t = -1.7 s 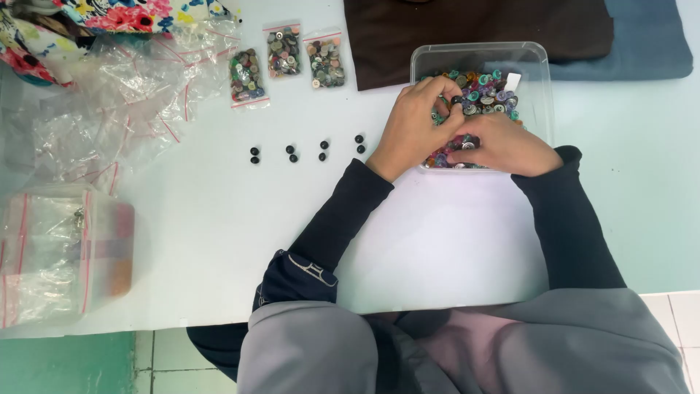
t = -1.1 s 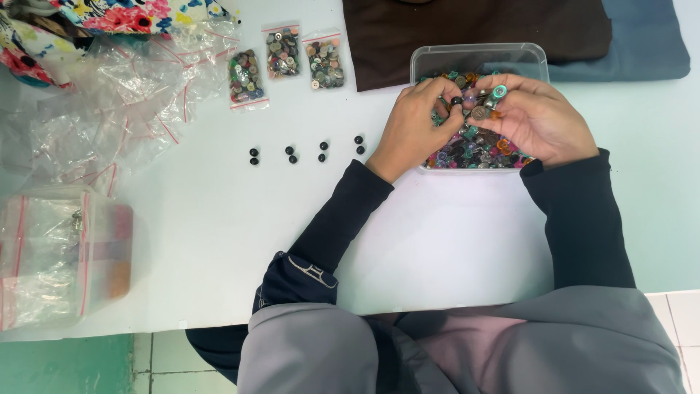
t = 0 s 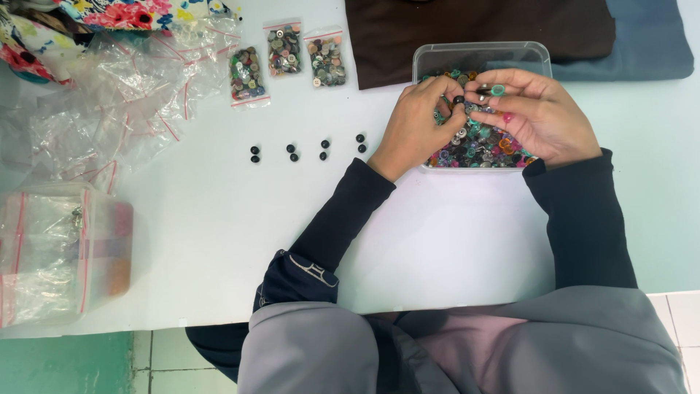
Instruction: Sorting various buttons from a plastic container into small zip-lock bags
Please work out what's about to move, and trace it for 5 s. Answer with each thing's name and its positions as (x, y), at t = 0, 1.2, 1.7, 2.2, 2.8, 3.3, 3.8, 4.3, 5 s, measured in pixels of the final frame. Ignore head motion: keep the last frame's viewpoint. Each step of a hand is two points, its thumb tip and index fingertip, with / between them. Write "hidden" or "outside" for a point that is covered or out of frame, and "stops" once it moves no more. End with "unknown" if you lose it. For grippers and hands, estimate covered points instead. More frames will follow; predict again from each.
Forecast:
pair of black buttons: (458, 100) hidden hidden (465, 78) (476, 83) (487, 88) (409, 98) (210, 170) (220, 163)
left hand: (462, 107)/(457, 103) (446, 132)/(453, 140) (471, 123)/(470, 110) (481, 84)/(486, 82) (492, 75)/(491, 97) (490, 92)/(480, 97) (415, 107)/(415, 92) (216, 172)/(212, 166) (218, 173)/(202, 151)
right hand: (490, 103)/(477, 80) (466, 160)/(464, 95) (493, 122)/(483, 93) (508, 99)/(499, 75) (490, 86)/(485, 82) (477, 104)/(479, 96) (453, 113)/(458, 109) (254, 216)/(253, 207) (222, 165)/(213, 159)

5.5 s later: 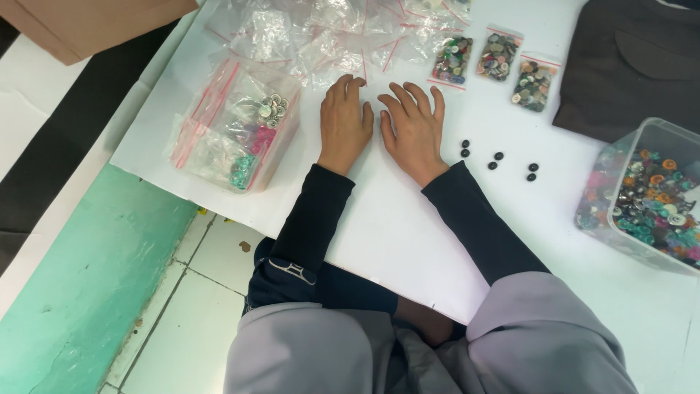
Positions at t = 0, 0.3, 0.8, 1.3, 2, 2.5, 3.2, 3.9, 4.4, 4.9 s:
small clear zip-lock bag: hidden hidden hidden (382, 118) (386, 130) (389, 141) (381, 138) (387, 147) (391, 127) (366, 100)
left hand: (365, 105)/(363, 83) (345, 98)/(343, 85) (352, 88)/(347, 88) (362, 88)/(365, 90) (382, 98)/(396, 113) (397, 106)/(415, 134) (395, 113)/(412, 130) (406, 134)/(416, 122) (404, 126)/(414, 118) (368, 81)/(376, 72)
right hand: (383, 109)/(381, 97) (348, 94)/(350, 74) (355, 87)/(360, 81) (381, 121)/(389, 96) (423, 122)/(425, 111) (420, 125)/(424, 114) (420, 122)/(418, 120) (424, 131)/(417, 135) (428, 133)/(419, 134) (404, 129)/(403, 101)

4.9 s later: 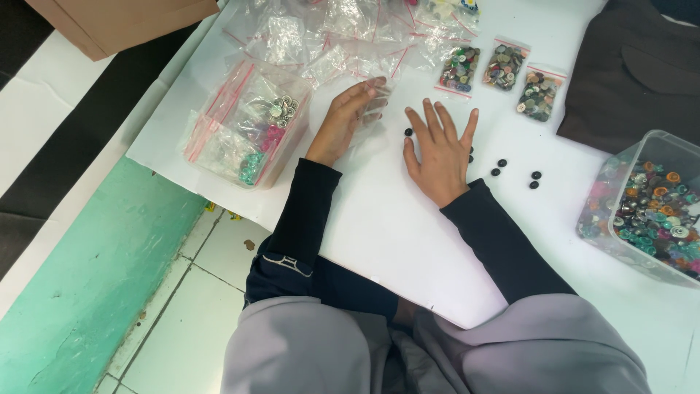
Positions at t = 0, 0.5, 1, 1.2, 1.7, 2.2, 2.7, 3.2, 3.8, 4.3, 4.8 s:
small clear zip-lock bag: (372, 107) (370, 118) (422, 172) (431, 168) (417, 133) (400, 104) (409, 119) (429, 154) (421, 126) (409, 112) (416, 118)
pair of black buttons: (408, 132) (414, 159) (498, 156) (479, 155) (412, 157) (406, 127) (410, 141) (413, 172) hidden hidden hidden
pair of black buttons: (434, 139) (434, 139) (434, 139) (434, 139) hidden hidden hidden (463, 140) hidden hidden hidden
pair of black buttons: (470, 154) (470, 154) (470, 154) (470, 154) (470, 154) (470, 154) (470, 154) (470, 154) (470, 154) (468, 167) (465, 181)
left hand: (375, 89)/(383, 81) (370, 90)/(391, 93) (433, 161)/(454, 174) (442, 158)/(459, 174) (411, 112)/(447, 120) (390, 84)/(419, 73) (408, 102)/(437, 97) (439, 146)/(460, 145) (422, 92)/(451, 105) (399, 75)/(435, 79) (408, 81)/(445, 93)
right hand: (409, 136)/(408, 109) (412, 170)/(404, 161) (494, 162)/(509, 149) (479, 163)/(487, 154) (476, 160)/(473, 140) (436, 162)/(423, 153) (456, 146)/(450, 137) (469, 147)/(475, 142) (495, 148)/(496, 134) (461, 174)/(449, 158) (458, 181)/(466, 177)

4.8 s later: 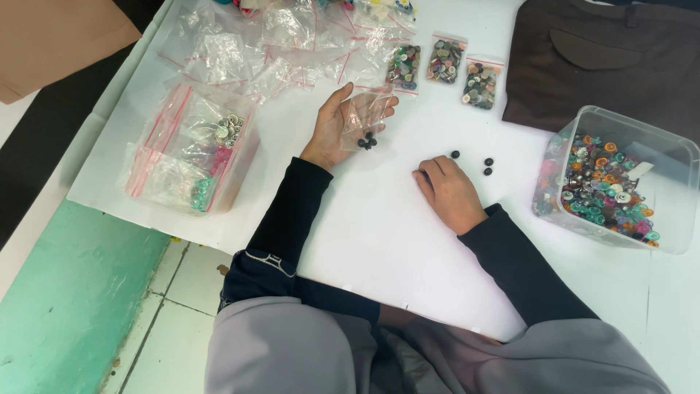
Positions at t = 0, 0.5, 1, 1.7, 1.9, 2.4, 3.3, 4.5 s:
small clear zip-lock bag: (364, 118) (384, 129) (404, 148) (433, 186) (429, 186) (396, 133) (423, 175) (412, 156)
pair of black buttons: (422, 173) (470, 179) (475, 186) (456, 176) hidden hidden hidden hidden
pair of black buttons: (488, 166) (488, 166) (488, 166) (488, 166) (488, 166) (488, 166) (488, 166) (473, 150)
left hand: (350, 82)/(388, 91) (373, 94)/(408, 109) (400, 113)/(433, 131) (456, 160)/(457, 190) (444, 160)/(456, 181) (377, 98)/(413, 101) (432, 151)/(451, 167) (408, 120)/(438, 138)
right hand: (414, 174)/(422, 169) (456, 190)/(458, 183) (470, 188)/(465, 181) (460, 181)/(462, 171) (452, 178)/(449, 175) (451, 163)/(444, 143) (452, 163)/(452, 153) (473, 153)/(480, 135)

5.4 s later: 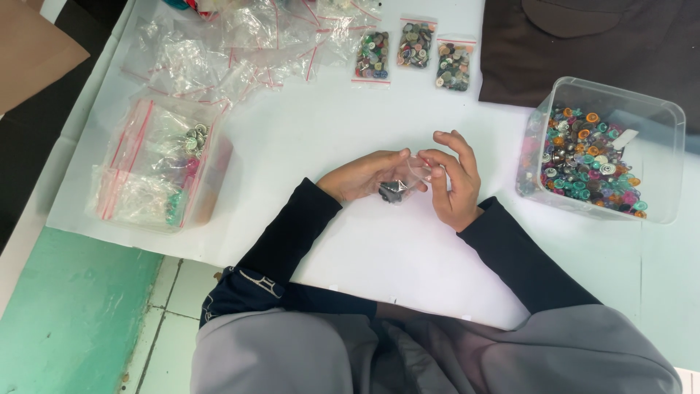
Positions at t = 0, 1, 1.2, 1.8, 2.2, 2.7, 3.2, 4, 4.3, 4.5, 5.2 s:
small clear zip-lock bag: (405, 177) (425, 134) (431, 130) (417, 128) (420, 126) (430, 129) (433, 130) (439, 132) (432, 137) (436, 140) (443, 137)
left hand: (411, 151)/(431, 168) (408, 146)/(411, 142) (418, 156)/(418, 147) (411, 149)/(409, 154) (411, 143)/(411, 147) (417, 163)/(415, 156) (416, 162)/(416, 159) (422, 158)/(422, 141) (413, 151)/(415, 147) (417, 153)/(419, 151) (419, 170)/(415, 164)
right hand: (438, 168)/(424, 155) (430, 147)/(426, 146) (432, 144)/(430, 150) (436, 147)/(432, 145) (439, 144)/(435, 144) (435, 153)/(433, 153) (434, 154)/(440, 144) (434, 150)/(430, 140) (430, 155)/(424, 143) (431, 155)/(425, 147) (438, 148)/(430, 145)

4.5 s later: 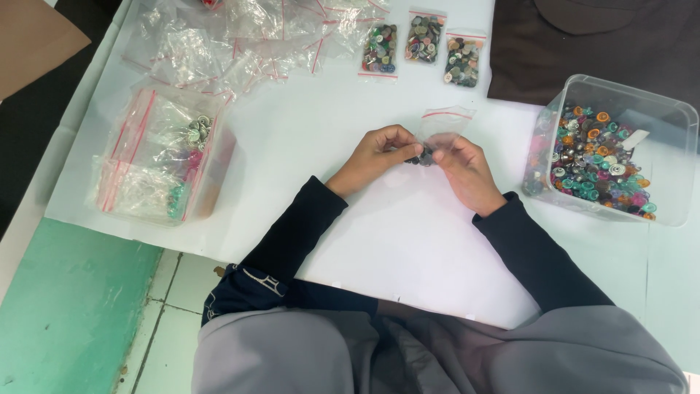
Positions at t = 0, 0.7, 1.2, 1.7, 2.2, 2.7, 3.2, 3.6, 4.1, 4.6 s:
small clear zip-lock bag: (440, 136) (447, 133) (449, 132) (440, 135) (442, 131) (438, 128) (440, 134) (438, 135) (431, 150) (415, 169)
left hand: (419, 148)/(422, 146) (421, 165)/(417, 160) (423, 154)/(422, 144) (413, 145)/(418, 142) (421, 153)/(423, 140) (420, 148)/(420, 141) (418, 142)/(421, 144) (418, 144)/(421, 143) (415, 159)/(419, 150) (419, 156)/(418, 145)
right hand: (434, 150)/(428, 143) (442, 143)/(433, 141) (433, 150)/(428, 144) (435, 149)/(430, 143) (434, 150)/(436, 138) (438, 145)/(438, 134) (435, 148)/(435, 141) (435, 148)/(436, 141) (435, 149)/(436, 141) (441, 138)/(439, 144)

